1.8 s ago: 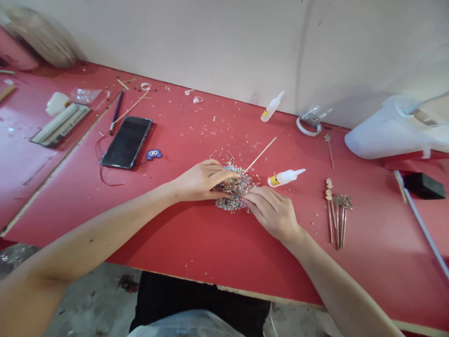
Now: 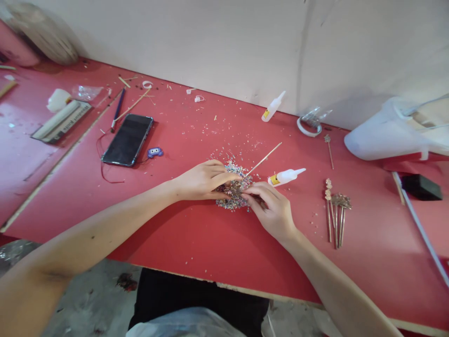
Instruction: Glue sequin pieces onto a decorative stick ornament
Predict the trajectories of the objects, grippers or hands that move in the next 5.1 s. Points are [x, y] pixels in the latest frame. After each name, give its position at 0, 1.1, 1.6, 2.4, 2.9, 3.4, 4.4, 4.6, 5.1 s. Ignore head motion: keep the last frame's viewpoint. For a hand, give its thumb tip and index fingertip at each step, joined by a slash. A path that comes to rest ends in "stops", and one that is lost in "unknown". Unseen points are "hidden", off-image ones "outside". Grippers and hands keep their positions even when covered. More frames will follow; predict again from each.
thin wooden picker stick: [264, 159] [253, 143] [241, 138] stops
left hand: [231, 199]/[242, 180] [234, 191]/[240, 168] [237, 189]/[234, 170] stops

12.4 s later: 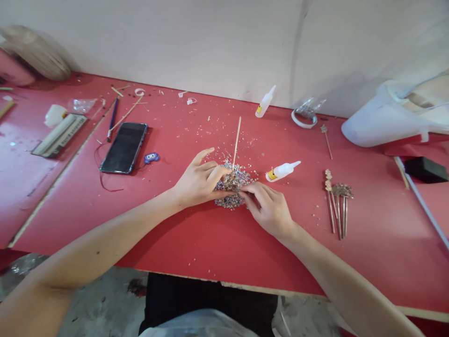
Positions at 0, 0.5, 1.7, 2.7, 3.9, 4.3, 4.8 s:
thin wooden picker stick: [237, 141] [237, 141] [248, 149] [242, 144] [242, 144] [242, 144] [248, 148]
metal hairpin ornament: [236, 187] [238, 188] [248, 189] [244, 187] [248, 190] [246, 189] [240, 189]
white glue bottle with yellow label: [281, 171] [281, 171] [281, 171] [271, 197] [288, 180] [279, 182] [269, 192]
left hand: [237, 194]/[231, 176] [235, 192]/[232, 175] [233, 199]/[231, 191] [234, 196]/[231, 180] [235, 194]/[230, 178] [234, 194]/[230, 178] [238, 197]/[233, 183]
right hand: [244, 193]/[240, 193] [244, 194]/[241, 193] [304, 180]/[327, 173] [266, 203]/[265, 191] [297, 172]/[278, 176] [287, 180]/[270, 179] [267, 186]/[261, 185]

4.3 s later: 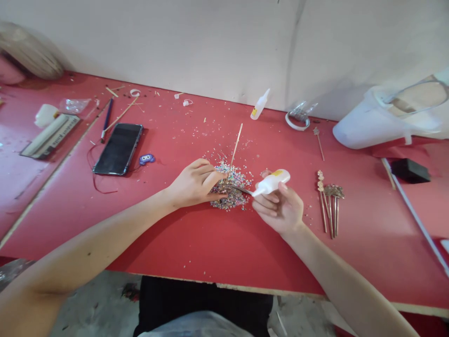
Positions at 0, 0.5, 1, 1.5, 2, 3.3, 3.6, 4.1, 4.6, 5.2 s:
thin wooden picker stick: [237, 146] [242, 149] [245, 151] [245, 151] [247, 151] [241, 148] [242, 150] [238, 148] [241, 152] [243, 153]
metal hairpin ornament: [241, 190] [235, 190] [233, 191] [232, 191] [231, 191] [231, 190] [232, 192] stops
white glue bottle with yellow label: [272, 183] [263, 192] [259, 193] [257, 192] [256, 192] [263, 185] [261, 184] [264, 178] [259, 182] [258, 182]
left hand: [229, 195]/[225, 179] [233, 198]/[228, 184] [235, 197]/[230, 185] [235, 196]/[230, 185] [234, 195]/[229, 185] [234, 195]/[228, 182] [236, 196]/[229, 185] [234, 195]/[228, 183] [237, 200]/[229, 187] [237, 201]/[229, 188]
right hand: [280, 181]/[264, 180] [261, 187]/[256, 186] [251, 189]/[250, 186] [250, 189]/[248, 187] [248, 189]/[248, 187] [263, 180]/[254, 182] [262, 175]/[256, 181] [265, 174]/[260, 182] [255, 176]/[262, 186] [253, 177]/[261, 186]

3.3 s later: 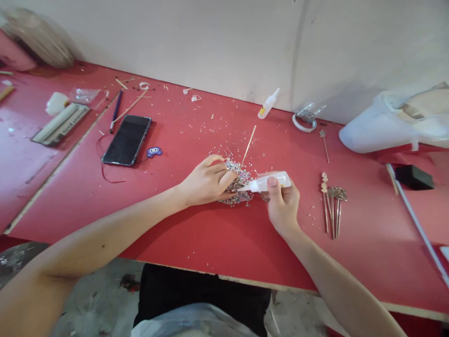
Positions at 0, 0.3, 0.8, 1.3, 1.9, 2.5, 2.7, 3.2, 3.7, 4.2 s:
right hand: [270, 177]/[260, 179] [269, 173]/[262, 179] [272, 171]/[266, 179] [262, 173]/[268, 183] [260, 174]/[266, 184] [259, 175]/[266, 183] [259, 175]/[266, 183] [261, 174]/[267, 184] [261, 177]/[270, 186] [260, 181]/[269, 188]

